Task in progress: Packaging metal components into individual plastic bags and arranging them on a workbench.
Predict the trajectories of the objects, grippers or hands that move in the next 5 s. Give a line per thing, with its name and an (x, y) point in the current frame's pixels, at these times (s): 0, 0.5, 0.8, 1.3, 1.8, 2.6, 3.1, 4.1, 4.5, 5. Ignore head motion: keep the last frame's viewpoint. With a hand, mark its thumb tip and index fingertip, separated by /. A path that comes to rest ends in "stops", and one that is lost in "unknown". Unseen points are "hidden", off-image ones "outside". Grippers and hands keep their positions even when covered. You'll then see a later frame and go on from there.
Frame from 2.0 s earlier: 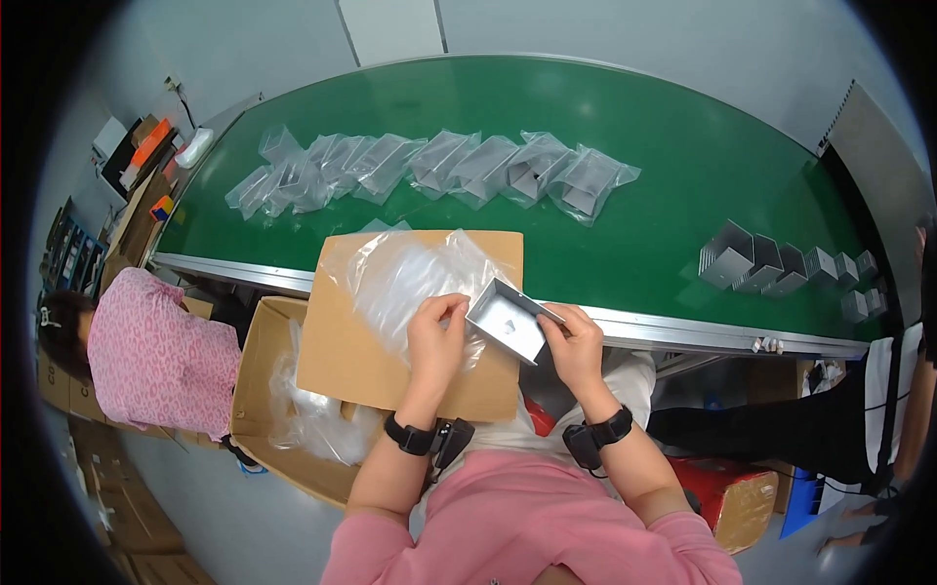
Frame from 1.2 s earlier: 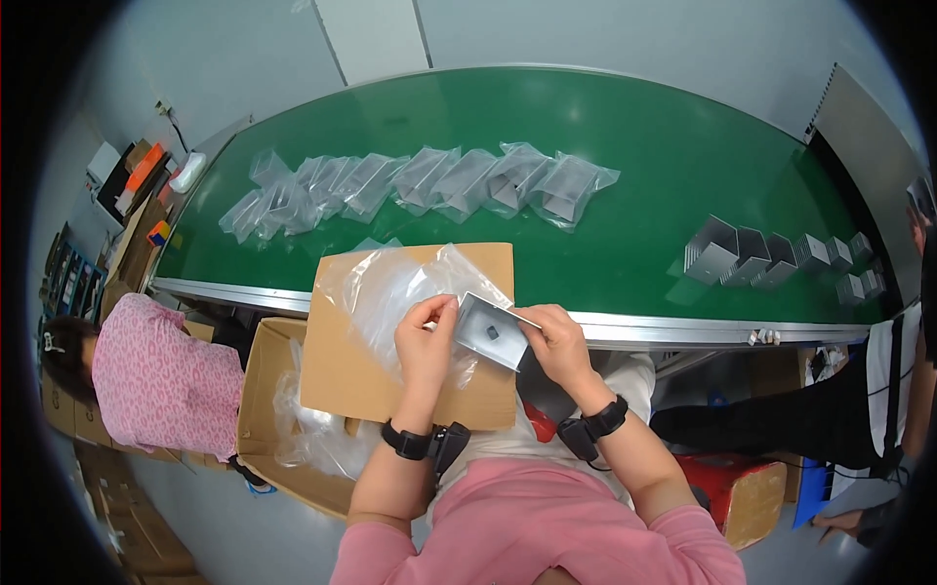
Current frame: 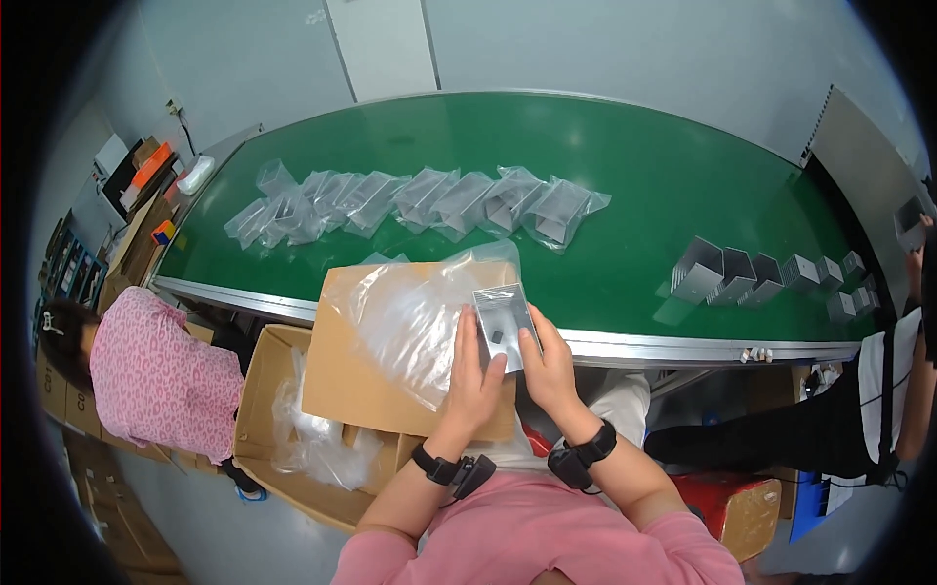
finned aluminium housing: (502, 328) (455, 311) (513, 316) (640, 211) (621, 219) stops
finned aluminium housing: (697, 271) (697, 271) (697, 271) (697, 271) (697, 271) (697, 271) (682, 269) (531, 340) (532, 352) (540, 343)
clear plastic bag: (493, 300) (456, 304) (513, 308) (640, 208) (621, 220) stops
clear plastic bag: hidden hidden hidden (458, 336) (458, 336) (448, 304) (444, 317) (480, 309) (484, 312) (497, 308)
left hand: (506, 357)/(464, 314) (423, 310)/(405, 306) (490, 322)/(477, 330) (449, 356)/(436, 360) (486, 390)/(464, 357) (439, 338)/(438, 334) (421, 327)/(414, 320) (486, 328)/(484, 329) (492, 327)/(489, 327) (503, 332)/(502, 330)
right hand: (526, 330)/(530, 306) (482, 390)/(488, 354) (527, 354)/(550, 310) (656, 219)/(666, 221) (623, 265)/(622, 240) (574, 358)/(579, 343) (698, 243)/(695, 244) (563, 335)/(567, 330) (563, 339)/(568, 335) (574, 339)/(578, 334)

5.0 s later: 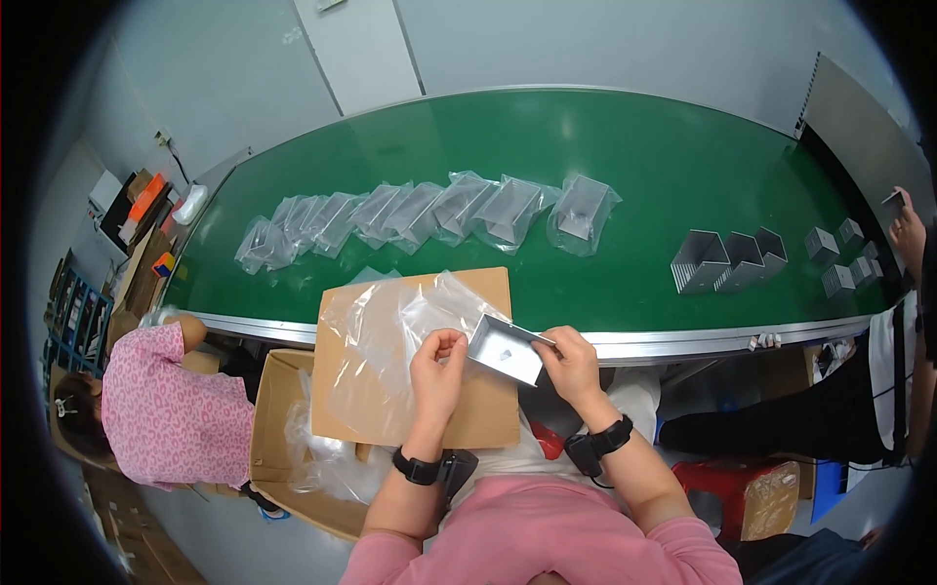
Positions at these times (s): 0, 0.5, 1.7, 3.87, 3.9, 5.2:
finned aluminium housing: (508, 350) (513, 342) (522, 346) (511, 323) (511, 322) (607, 206)
clear plastic bag: (448, 319) (449, 323) (447, 328) (525, 306) (524, 306) (608, 204)
left hand: (463, 341)/(463, 340) (480, 350)/(477, 345) (494, 341)/(490, 334) (476, 333)/(481, 320) (477, 333)/(483, 320) (412, 382)/(385, 364)
right hand: (540, 343)/(544, 337) (542, 347)/(546, 341) (550, 333)/(530, 318) (550, 335)/(551, 322) (552, 332)/(553, 323) (603, 220)/(634, 205)

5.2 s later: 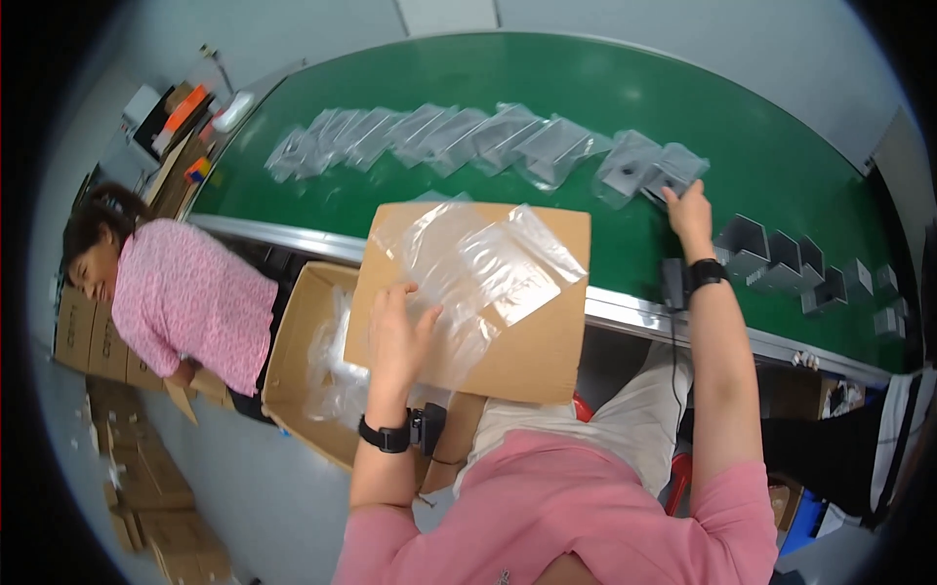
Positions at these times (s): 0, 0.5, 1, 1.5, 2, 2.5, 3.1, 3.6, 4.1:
finned aluminium housing: (741, 246) (741, 246) (722, 248) (663, 256) (566, 302) (560, 310) (558, 283) (545, 282) (640, 300)
clear plastic bag: (447, 333) (413, 320) (420, 273) (502, 267) (499, 270) (518, 263) (545, 257) (558, 258) (634, 297)
left hand: (438, 314)/(413, 290) (465, 358)/(455, 347) (397, 285)/(392, 270) (526, 279)/(523, 277) (519, 287)/(524, 284) (526, 273)/(524, 270) (555, 329)/(515, 286) (517, 288)/(503, 276) (661, 331)/(637, 348)
right hand: (664, 189)/(698, 183) (603, 272)/(604, 249) (745, 214)/(741, 207) (695, 252)/(708, 268) (598, 298)/(602, 290) (594, 303)/(596, 295) (588, 289)/(586, 268) (562, 359)/(580, 315) (670, 318)/(676, 291)

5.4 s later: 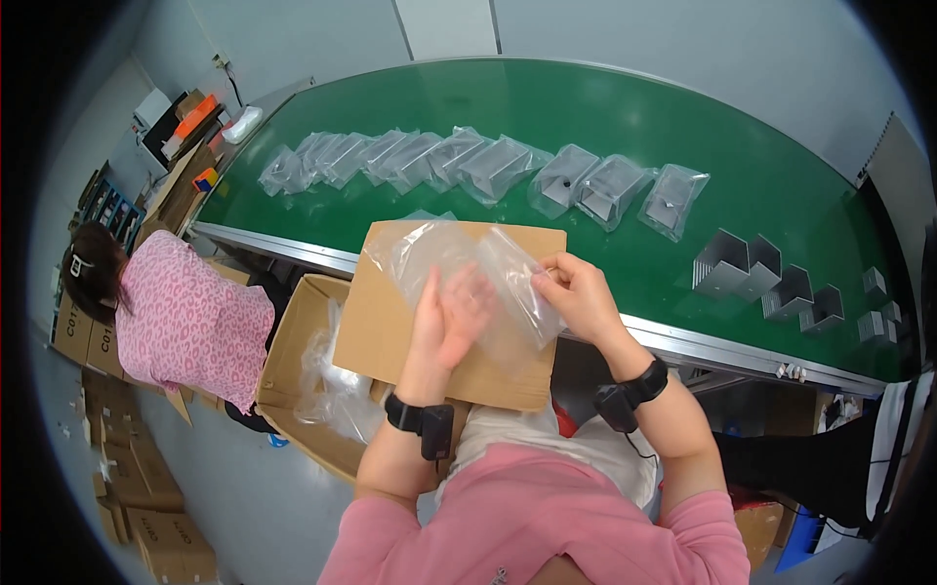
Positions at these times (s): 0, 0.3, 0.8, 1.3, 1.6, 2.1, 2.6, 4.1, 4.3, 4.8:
finned aluminium housing: (720, 263) (720, 263) (742, 274) (702, 255) (587, 297) (584, 305) (575, 312) (577, 327) (594, 311) (570, 325)
clear plastic bag: (505, 297) (518, 290) (322, 215) (499, 283) (498, 293) (509, 300) (504, 291) (564, 289) (582, 281) (588, 312)
left hand: (435, 267)/(473, 264) (474, 315)/(482, 301) (338, 234)/(340, 224) (507, 297)/(502, 294) (527, 313)/(518, 309) (527, 310)/(526, 312) (522, 296)/(525, 301) (566, 335)/(560, 320) (566, 352)/(532, 306) (547, 325)/(543, 311)
right hand: (530, 290)/(535, 271) (550, 272)/(550, 268) (729, 231)/(730, 226) (721, 240)/(724, 246) (612, 294)/(621, 297) (607, 304)/(612, 295) (595, 309)/(601, 300) (587, 328)/(585, 307) (604, 309)/(608, 295) (608, 333)/(609, 318)

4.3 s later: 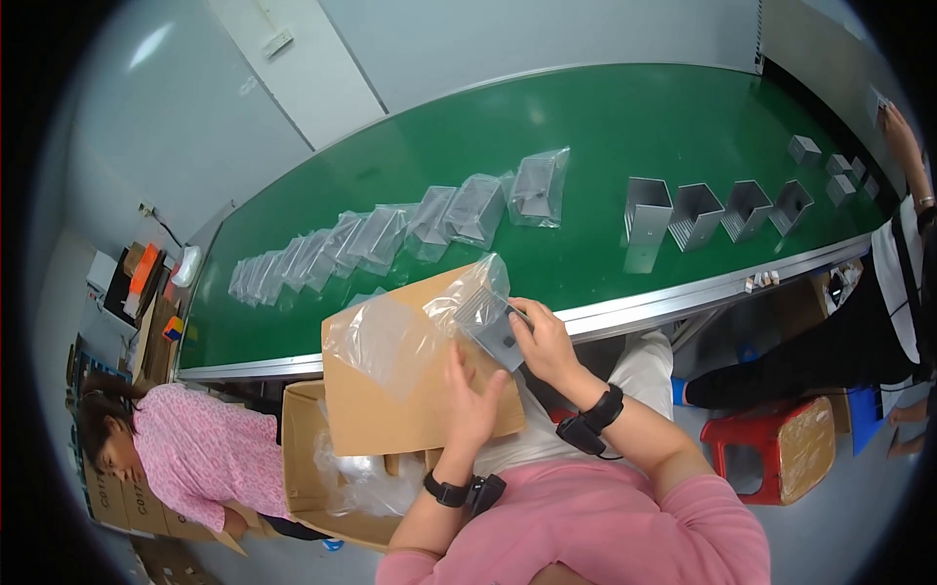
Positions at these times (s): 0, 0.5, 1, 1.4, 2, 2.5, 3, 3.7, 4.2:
finned aluminium housing: (492, 325) (484, 346) (520, 325) (591, 145) (589, 174) stops
finned aluminium housing: (647, 211) (647, 211) (647, 211) (647, 211) (647, 211) (643, 215) (566, 289) (530, 330) (525, 351)
clear plastic bag: (476, 303) (495, 328) (520, 324) (590, 146) (591, 173) stops
clear plastic bag: hidden hidden (402, 338) (402, 338) (410, 330) (419, 326) (440, 328) (450, 335) (465, 332)
left hand: (499, 371)/(453, 343) (468, 354)/(464, 343) (506, 337)/(497, 366) (444, 353)/(431, 339) (415, 354)/(410, 351) (427, 344)/(418, 336) (473, 378)/(463, 366) (494, 360)/(491, 361) (479, 346)/(482, 345)
right hand: (513, 318)/(513, 304) (521, 338)/(518, 324) (543, 355)/(555, 301) (616, 147)/(622, 128) (593, 171)/(598, 171) (651, 188)/(651, 183) (601, 269)/(614, 267) (559, 321)/(559, 313) (547, 340)/(544, 330)

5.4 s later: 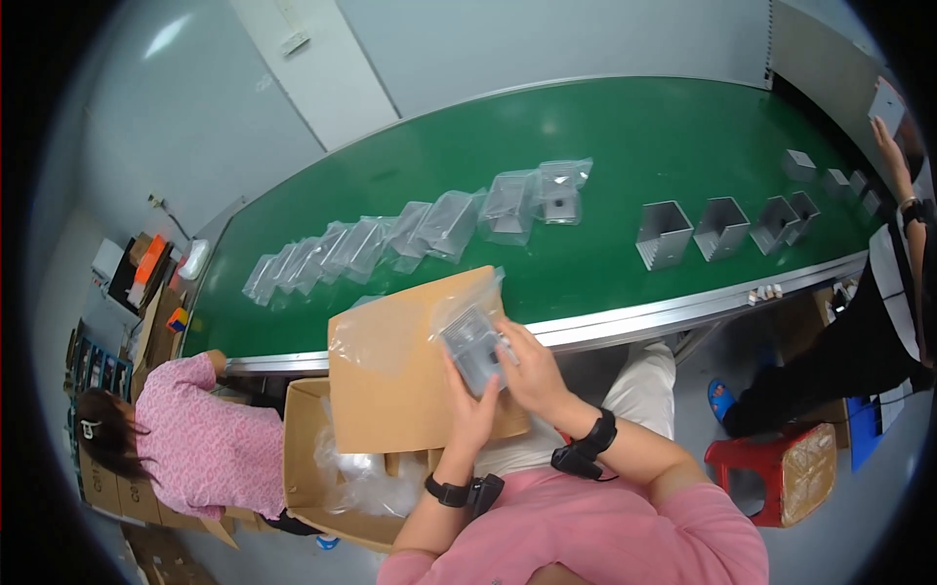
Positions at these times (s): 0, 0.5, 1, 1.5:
finned aluminium housing: (474, 348) (468, 352) (493, 333) (590, 177)
clear plastic bag: (470, 325) (476, 336) (492, 325) (597, 176)
left hand: (493, 376)/(449, 348) (445, 362)/(441, 350) (473, 343)/(460, 353) (418, 353)/(402, 339)
right hand: (502, 346)/(502, 319) (500, 352)/(497, 339) (514, 363)/(524, 321) (603, 193)/(613, 191)

